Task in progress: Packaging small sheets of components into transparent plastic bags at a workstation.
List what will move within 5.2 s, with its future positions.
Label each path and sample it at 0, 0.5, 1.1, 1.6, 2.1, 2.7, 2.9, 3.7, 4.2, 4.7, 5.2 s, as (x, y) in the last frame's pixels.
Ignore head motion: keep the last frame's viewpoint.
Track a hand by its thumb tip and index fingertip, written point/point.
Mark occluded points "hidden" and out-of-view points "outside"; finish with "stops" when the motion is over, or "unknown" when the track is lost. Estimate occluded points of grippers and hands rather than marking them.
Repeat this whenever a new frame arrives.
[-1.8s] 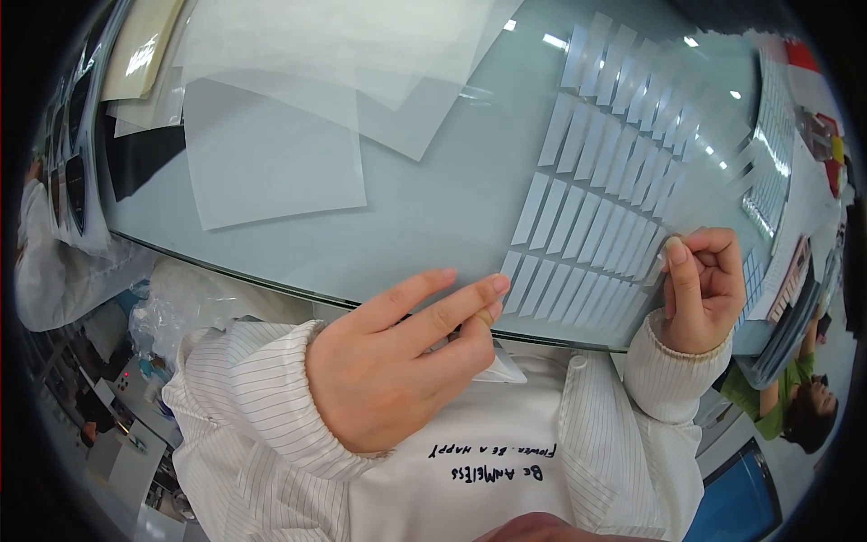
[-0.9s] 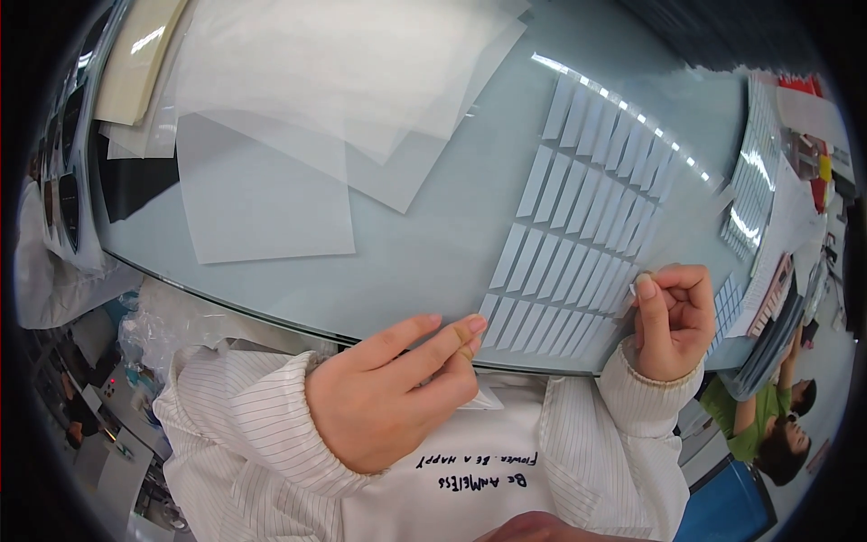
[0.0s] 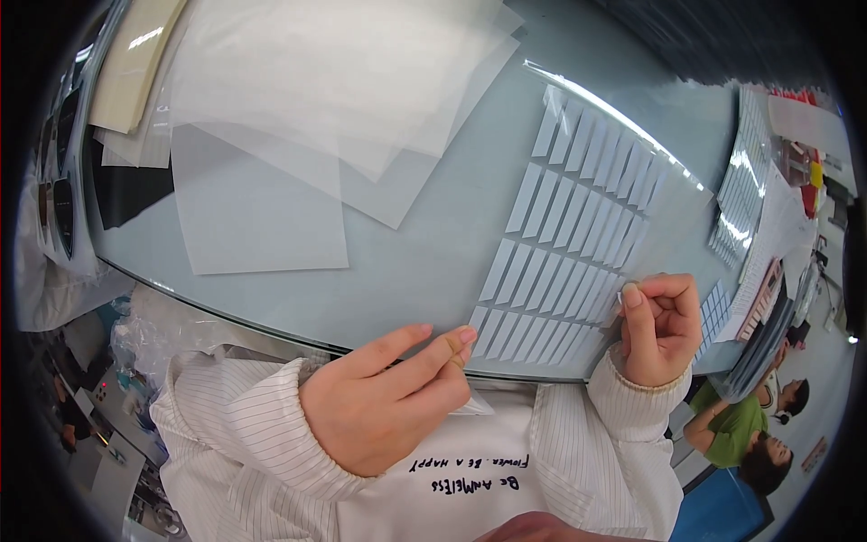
white cloth-wrapped block: (471, 402) (460, 406) (480, 361) (570, 196) (537, 353) (654, 144) (620, 238) (527, 381) (585, 241) (409, 381) (315, 268)
full sheet of blue strips: (569, 240) (559, 245) (551, 238) stops
clear plastic film: (601, 230) (589, 241) (571, 241) (563, 238) (572, 240) (568, 252) stops
left hand: (428, 389)/(434, 377) (413, 394)/(426, 379) (448, 345)/(488, 351) (508, 180)/(550, 168) (494, 343)/(538, 346) (613, 126)/(639, 125) (569, 213)/(605, 218) (493, 363)/(537, 359) (522, 198)/(562, 196) (404, 354)/(422, 350) (474, 358)/(519, 326)
right hand: (629, 294)/(641, 293) (625, 283)/(636, 285) (609, 264)/(619, 258) (591, 261)/(600, 255) (596, 263)/(607, 252) (644, 262)/(641, 256) (646, 262)/(641, 255) (634, 257)/(637, 253) (638, 250)/(642, 243) (635, 255)/(648, 237) (641, 174)/(658, 129)

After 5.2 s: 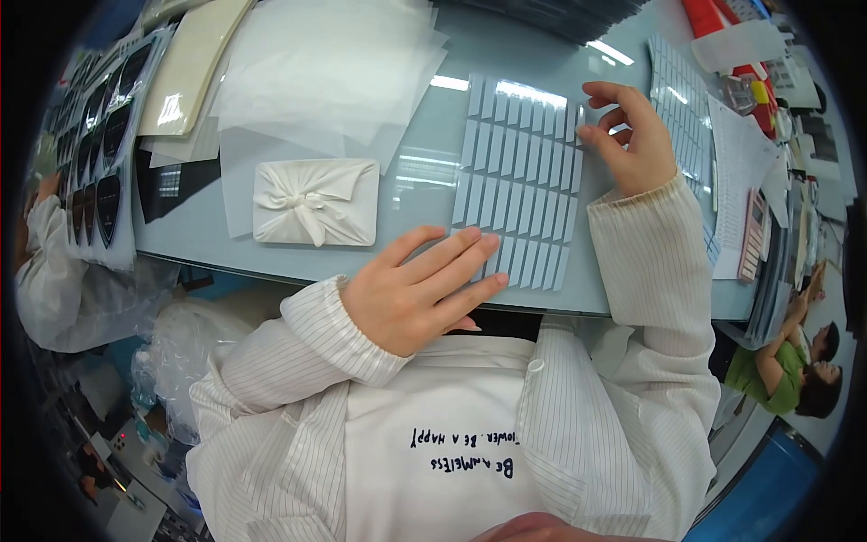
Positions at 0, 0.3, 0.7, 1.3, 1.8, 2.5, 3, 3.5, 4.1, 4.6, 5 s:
full sheet of blue strips: (519, 180) (519, 180) (519, 180) (519, 180) (519, 180) (511, 180) (504, 177) (505, 176) (507, 186) (514, 189) (716, 120)
clear plastic film: (522, 179) (524, 176) (512, 170) (520, 147) (460, 248) (425, 279) (377, 341) (467, 215) hidden hidden hidden
left hand: (467, 322)/(499, 276) (465, 318)/(502, 275) (468, 319)/(503, 278) (472, 328)/(498, 279) (472, 317)/(491, 276) (458, 331)/(486, 277) (425, 335)/(461, 284) (431, 307)/(467, 274) (439, 290)/(473, 242) (451, 290)/(473, 229) (441, 288)/(458, 225)
right hand: (583, 134)/(585, 92) (588, 118)/(591, 89) (578, 128)/(573, 107) (534, 199)/(528, 190) (452, 363)/(447, 350) (361, 418)/(375, 407) (340, 469)/(354, 462) (449, 326)/(445, 296) (607, 228)/(627, 164) (564, 282)/(560, 250) (735, 195)/(733, 179)

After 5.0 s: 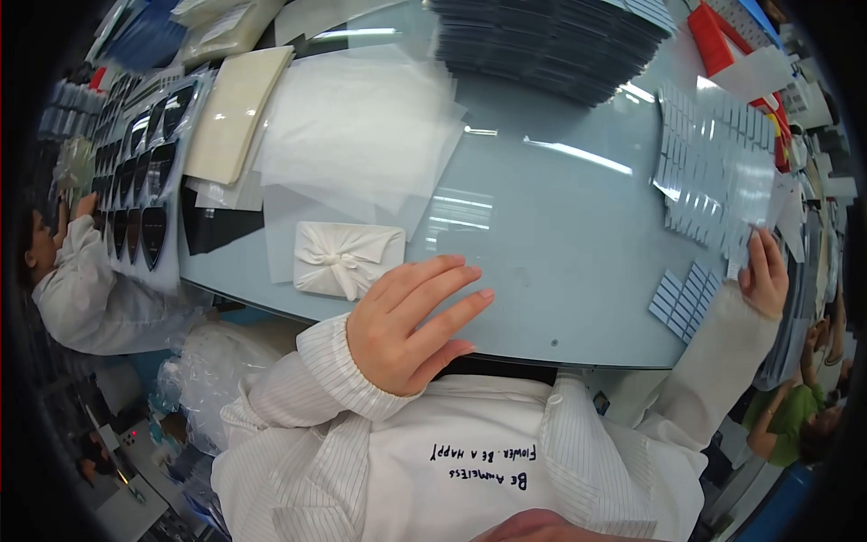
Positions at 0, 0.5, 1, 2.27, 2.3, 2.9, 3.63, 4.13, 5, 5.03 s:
full sheet of blue strips: (729, 169) (692, 158) stops
sheet of blue strips with one short row: hidden hidden outside outside outside (597, 241) (559, 252) stops
left hand: (465, 342)/(481, 292) (231, 185)/(223, 148) (221, 179)/(221, 168) (466, 107)/(505, 52) (499, 84)/(545, 32) outside (488, 271)/(524, 231) (484, 303)/(512, 275) (478, 327)/(501, 285) (478, 327)/(500, 285)
right hand: (747, 242)/(746, 225) (741, 228)/(750, 217) (633, 48)/(644, 10) outside outside (659, 239)/(654, 230) (608, 260)/(634, 213) (572, 335)/(577, 322) (633, 355)/(636, 298) (644, 346)/(645, 289)

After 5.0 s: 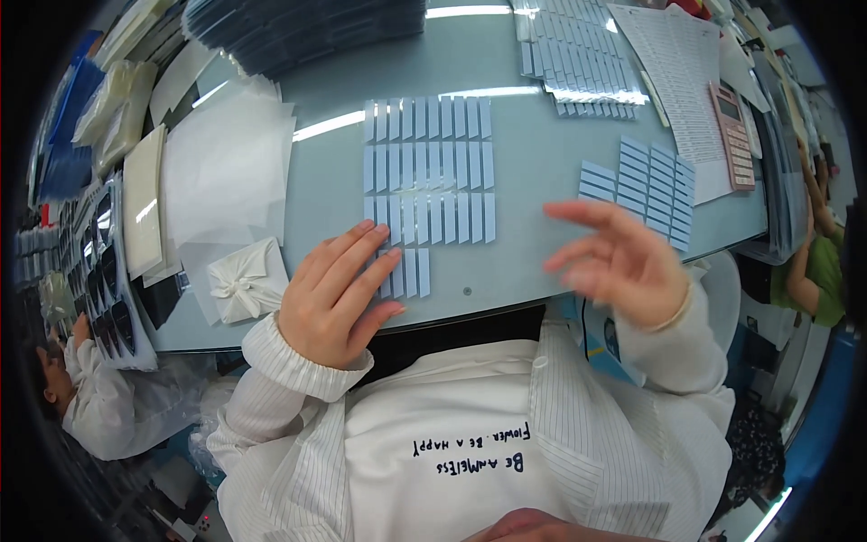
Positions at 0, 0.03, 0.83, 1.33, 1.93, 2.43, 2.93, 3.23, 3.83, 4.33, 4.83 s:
sheet of blue strips with one short row: (428, 190) (427, 191) (427, 185) (685, 56) (675, 76) (670, 22) stops
full sheet of blue strips: outside outside outside outside outside outside outside outside (357, 168) (453, 223) (443, 218)
left hand: (391, 303)/(389, 252) (391, 303)/(389, 253) (399, 301)/(397, 249) (379, 296)/(370, 239) (318, 291)/(311, 236) (263, 17)/outside outside outside (346, 130)/(370, 158) (330, 172)/(364, 115) (412, 304)/(432, 256)
right hand: (575, 277)/(557, 209) (584, 261)/(564, 195) (490, 170)/(483, 160) (721, 89)/(712, 66) (705, 67)/(702, 60) (707, 122)/(703, 94) (559, 88)/(544, 58) (519, 93)/(506, 65) (582, 74)/(548, 7) (530, 214)/(531, 180) (613, 240)/(617, 209)

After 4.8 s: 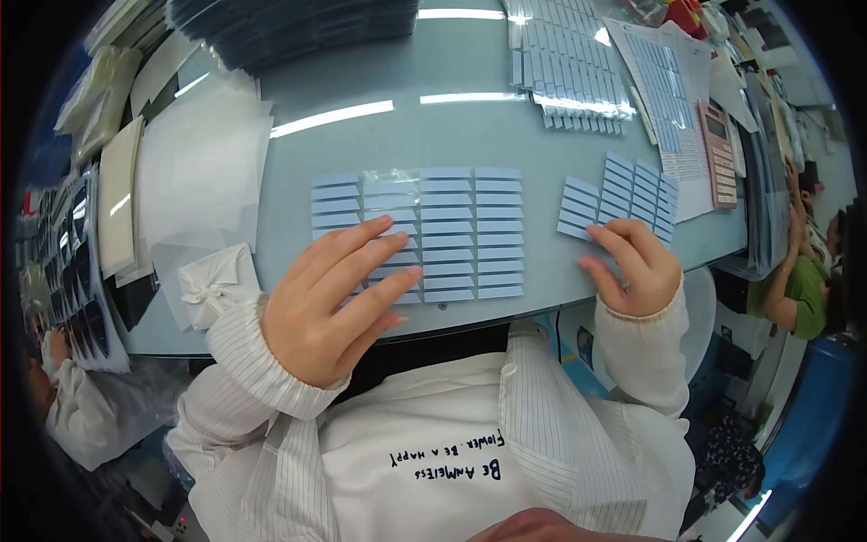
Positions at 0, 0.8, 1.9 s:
full sheet of blue strips: (420, 233) (416, 190) (416, 190)
small partial sheet of blue strips: (620, 201) (637, 223) (649, 205)
left hand: (387, 317)/(408, 271) (586, 237)/(566, 239) (593, 216)/(594, 210)
right hand: (591, 256)/(597, 227) (587, 281)/(597, 255) (615, 205)/(621, 185)

